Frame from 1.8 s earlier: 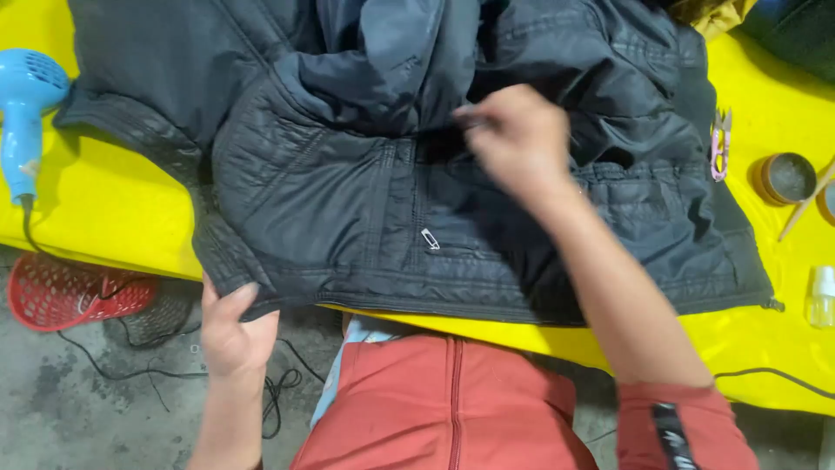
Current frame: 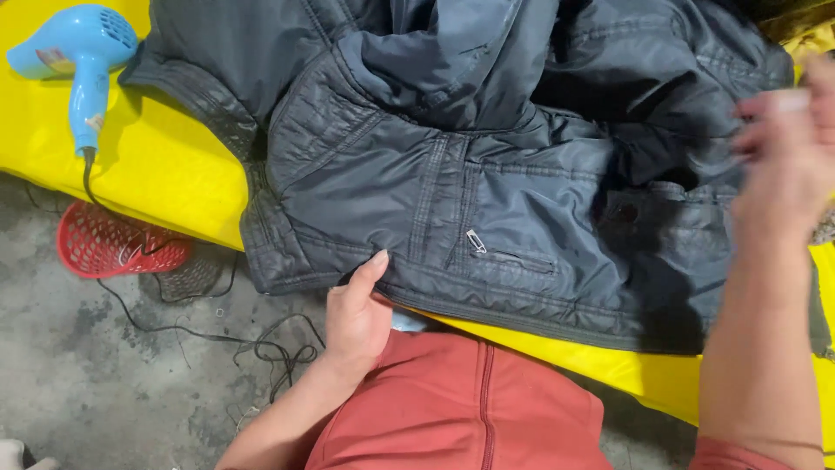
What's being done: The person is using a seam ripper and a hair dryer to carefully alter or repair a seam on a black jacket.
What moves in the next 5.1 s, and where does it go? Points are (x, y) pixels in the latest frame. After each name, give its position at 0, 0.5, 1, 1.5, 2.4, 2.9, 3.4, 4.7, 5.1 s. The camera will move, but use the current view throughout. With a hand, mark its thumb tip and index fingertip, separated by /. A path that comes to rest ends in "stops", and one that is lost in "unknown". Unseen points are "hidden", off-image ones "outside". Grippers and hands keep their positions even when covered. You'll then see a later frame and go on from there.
pink thread snips: hidden (419, 244) (442, 201) (453, 213) (432, 237) (447, 219) (457, 199) (437, 245) (440, 250)
left hand: (379, 266)/(385, 256) (361, 252)/(357, 231) (365, 254)/(340, 222) (380, 243)/(359, 211) (410, 243)/(395, 216) (413, 249)/(396, 219) (414, 251)/(406, 227) (417, 262)/(401, 226) (419, 260)/(402, 221)
right hand: (773, 111)/(761, 105) (393, 262)/(392, 231) (410, 220)/(417, 222) (413, 221)/(415, 224) (429, 250)/(421, 219) (438, 236)/(430, 210) (421, 217)/(425, 223) (441, 257)/(431, 226) (438, 266)/(433, 240)

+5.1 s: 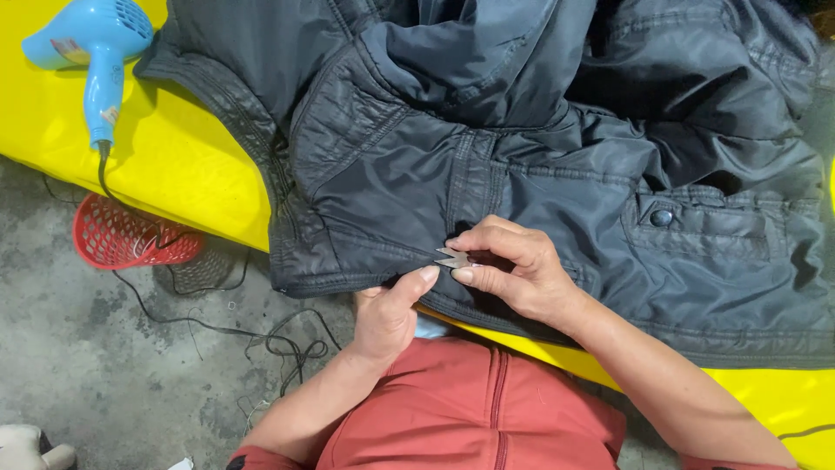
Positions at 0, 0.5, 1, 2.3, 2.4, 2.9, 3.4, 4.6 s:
pink thread snips: (462, 261) (495, 226) (462, 239) (407, 243) (408, 242) (419, 234) (438, 208) (376, 236)
left hand: (436, 267)/(420, 227) (433, 271)/(416, 234) (431, 266)/(421, 241) (400, 252)/(397, 227) (398, 250)/(396, 230) (401, 253)/(393, 230) (401, 255)/(401, 233) (337, 241)/(323, 222)
right hand: (457, 274)/(452, 248) (477, 244)/(466, 216) (424, 240)/(425, 241) (401, 256)/(389, 225) (401, 254)/(391, 224) (408, 242)/(400, 222) (402, 215)/(403, 216) (371, 245)/(356, 217)

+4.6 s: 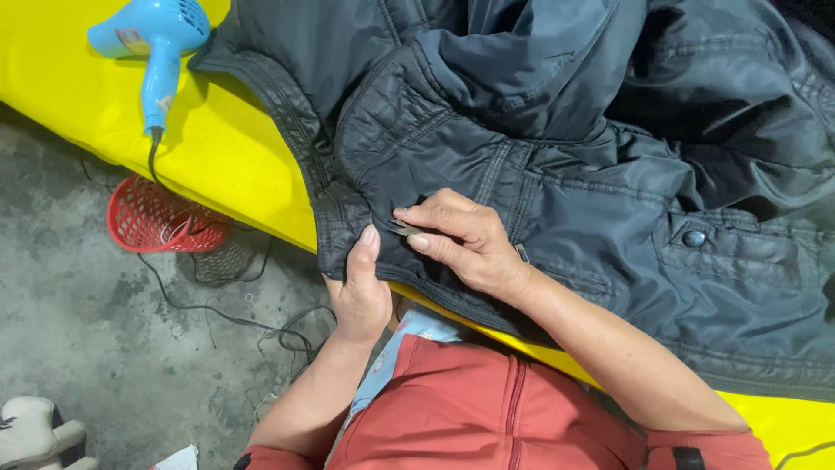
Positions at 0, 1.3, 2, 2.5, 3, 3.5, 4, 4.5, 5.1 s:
pink thread snips: (415, 231) (462, 162) (511, 209) (500, 225) (518, 216) (519, 237) (526, 214) (528, 230) (591, 174)
left hand: (373, 235)/(362, 216) (368, 248)/(359, 224) (426, 236)/(436, 216) (421, 237)/(443, 216) (418, 244)/(442, 223) (423, 250)/(445, 228) (419, 244)/(440, 223) (445, 258)/(444, 253) (427, 247)/(433, 223)
right hand: (410, 240)/(397, 211) (441, 159)/(439, 144) (505, 223)/(497, 193) (495, 237)/(492, 210) (503, 223)/(499, 207) (491, 220)/(490, 221) (491, 217)/(498, 219) (488, 236)/(491, 227) (556, 170)/(546, 172)

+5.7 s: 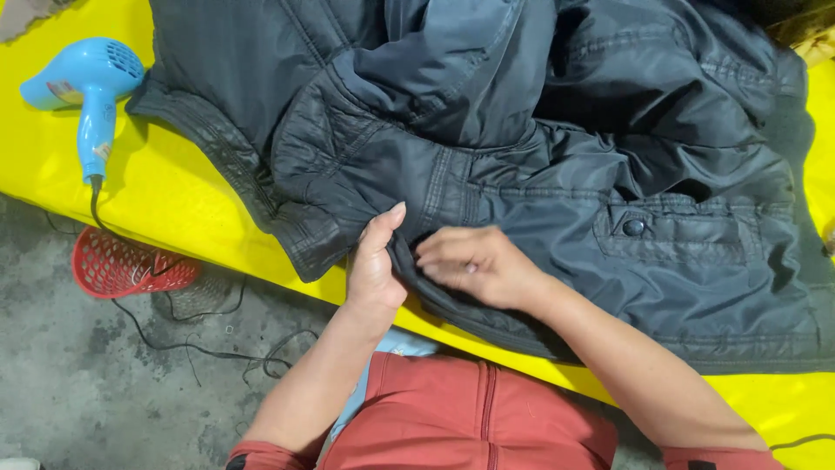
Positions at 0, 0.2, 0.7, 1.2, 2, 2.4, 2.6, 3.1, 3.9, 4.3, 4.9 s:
pink thread snips: (459, 268) (477, 219) (501, 189) (510, 181) (515, 182) (540, 168) (531, 180) (526, 173) (506, 178) (506, 166) (516, 163)
left hand: (394, 202)/(405, 199) (400, 212)/(404, 195) (398, 220)/(397, 197) (401, 216)/(405, 197) (403, 194)/(411, 179) (325, 392)/(353, 405) (402, 330)/(411, 300) (435, 199)/(429, 201) (434, 192)/(430, 193) (432, 191)/(426, 195) (446, 161)/(454, 169)
right hand: (428, 266)/(414, 259) (438, 224)/(439, 199) (463, 188)/(467, 188) (467, 187)/(474, 164) (468, 203)/(479, 154) (509, 183)/(499, 155) (510, 174)/(494, 159) (498, 177)/(488, 152) (476, 175)/(491, 160) (479, 165)/(494, 156) (473, 164)/(489, 134)

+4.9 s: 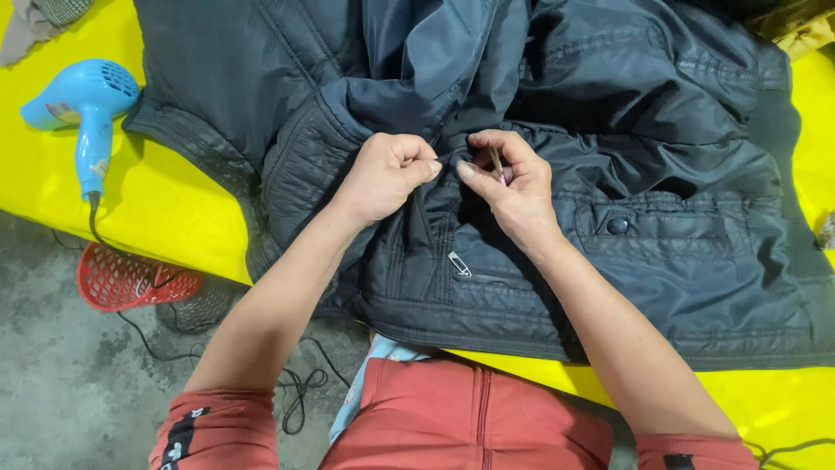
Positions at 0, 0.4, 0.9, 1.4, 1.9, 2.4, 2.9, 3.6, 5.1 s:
black jacket: (457, 144) (453, 145) (454, 147) (452, 156) (449, 160) (448, 161) (448, 158) (459, 150) (462, 157)
pink thread snips: (498, 167) (477, 175) (507, 166) (485, 180) (485, 191) (476, 208) (467, 225) (486, 194) (806, 211)
left hand: (429, 167)/(438, 175) (431, 166)/(438, 173) (433, 164)/(436, 174) (443, 202)/(416, 191) (410, 244)/(400, 258) (410, 236)/(393, 253) (407, 234)/(398, 254) (416, 190)/(408, 196) (420, 212)/(410, 214)
right hand: (456, 170)/(470, 139) (456, 184)/(480, 136) (466, 177)/(490, 131) (473, 184)/(486, 149) (449, 204)/(460, 176) (454, 221)/(450, 214) (451, 233)/(431, 210) (474, 209)/(467, 179) outside

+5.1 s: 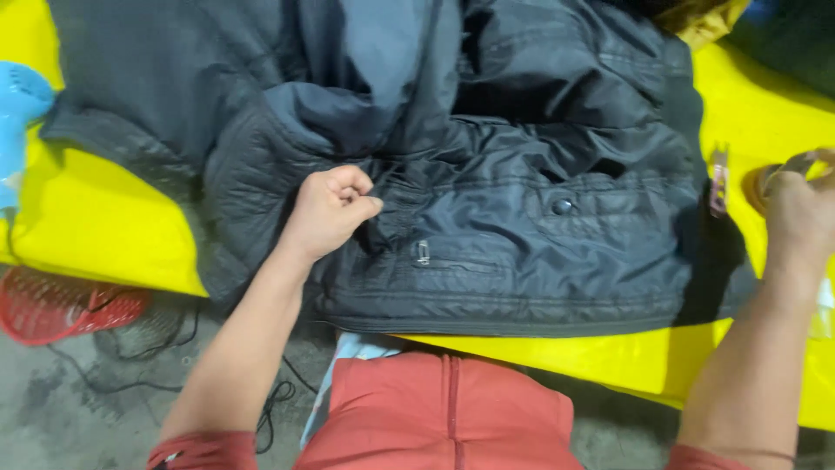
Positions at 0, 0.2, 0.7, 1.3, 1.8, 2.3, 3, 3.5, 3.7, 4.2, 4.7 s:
small grey cloth wad: hidden (537, 190) (387, 187) (381, 195) (373, 228) (393, 229) (393, 171) (394, 170) (378, 201) (379, 226) (389, 237)
left hand: (374, 203)/(364, 205) (371, 195)/(364, 201) (363, 195)/(361, 201) (363, 195)/(362, 200) (364, 197)/(364, 201) (364, 194)/(364, 198) stops
right hand: (767, 173)/(795, 155) (552, 185)/(562, 157) (397, 190)/(384, 182) (386, 206)/(382, 202) (377, 238)/(371, 228) (396, 238)/(387, 225) (396, 179)/(394, 176) (393, 179)/(396, 174) (378, 210)/(376, 207) (379, 227)/(372, 222) (390, 241)/(384, 240)

